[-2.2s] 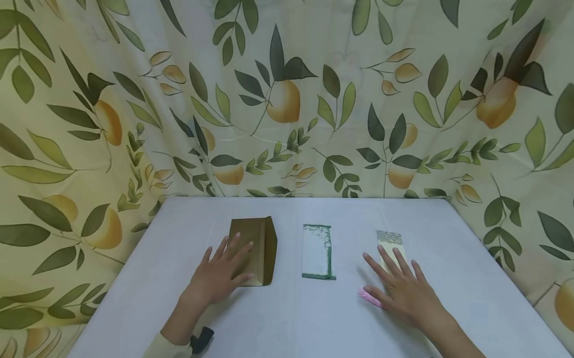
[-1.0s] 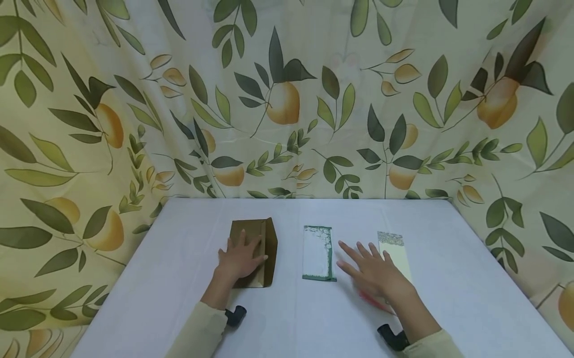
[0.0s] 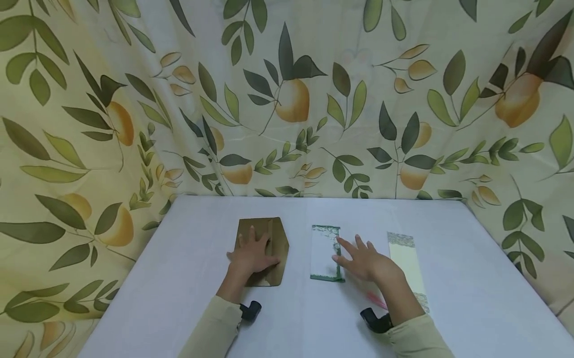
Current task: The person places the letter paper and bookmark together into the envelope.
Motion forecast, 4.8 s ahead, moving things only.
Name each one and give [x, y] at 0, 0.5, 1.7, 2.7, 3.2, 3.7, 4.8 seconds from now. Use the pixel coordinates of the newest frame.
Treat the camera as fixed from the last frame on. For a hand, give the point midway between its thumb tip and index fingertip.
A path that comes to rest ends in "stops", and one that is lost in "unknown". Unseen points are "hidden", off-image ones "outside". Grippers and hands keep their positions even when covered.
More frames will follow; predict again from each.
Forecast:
green-bordered letter paper: [326, 253] [326, 253] [326, 253] [325, 252] [324, 252] [326, 244] [326, 237]

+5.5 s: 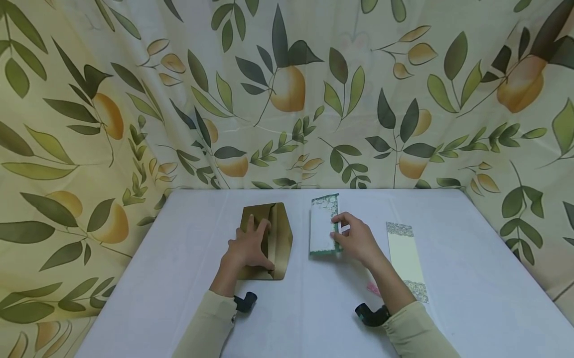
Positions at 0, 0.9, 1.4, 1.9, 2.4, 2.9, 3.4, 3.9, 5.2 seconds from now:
brown envelope: [265, 242] [269, 242] [272, 243] [278, 244] [280, 245] [283, 245] [287, 246] [289, 246] [294, 248]
green-bordered letter paper: [325, 226] [316, 227] [309, 230] [307, 234] [305, 233] [303, 235] [303, 236] stops
left hand: [283, 246] [288, 247] [291, 247] [297, 248] [300, 249] [303, 248] [306, 249] [309, 249] [315, 250]
right hand: [342, 228] [332, 230] [325, 234] [322, 237] [321, 238] [320, 240] [319, 240] [318, 241] [314, 242]

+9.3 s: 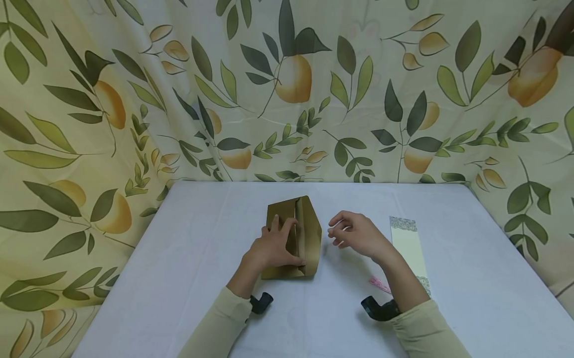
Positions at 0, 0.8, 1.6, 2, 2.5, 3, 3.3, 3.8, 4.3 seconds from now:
cream bookmark with pink tassel: [410, 253] [410, 253] [410, 253] [410, 253] [410, 253] [408, 253] [407, 253] [402, 251] [398, 247]
right hand: [339, 228] [363, 222] [394, 225] [408, 232] [425, 245] [425, 248] [420, 250] [414, 243] [406, 239]

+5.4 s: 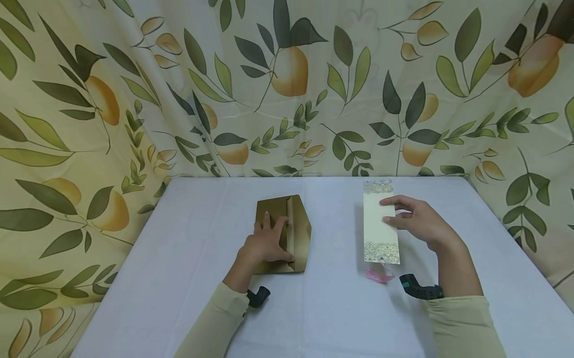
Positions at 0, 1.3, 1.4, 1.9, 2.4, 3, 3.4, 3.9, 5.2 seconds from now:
cream bookmark with pink tassel: [380, 222] [378, 187] [376, 187] [348, 188] [333, 204] [326, 215] [324, 221] [319, 224] [308, 235]
right hand: [390, 211] [397, 183] [396, 183] [366, 190] [350, 203] [344, 211] [341, 217] [336, 221] [327, 227]

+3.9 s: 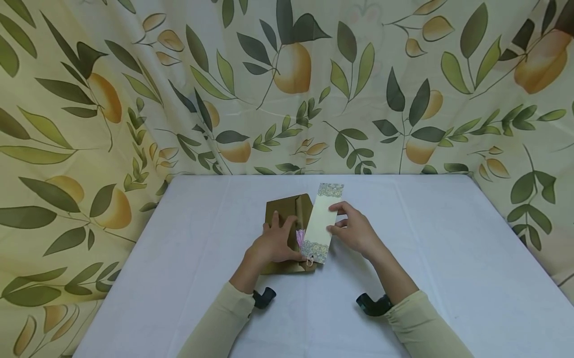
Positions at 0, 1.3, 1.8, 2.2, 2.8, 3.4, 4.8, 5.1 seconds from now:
cream bookmark with pink tassel: [322, 223] [311, 233] [307, 233] stops
right hand: [339, 219] [329, 226] [325, 226] [324, 230] [323, 230] [319, 232] stops

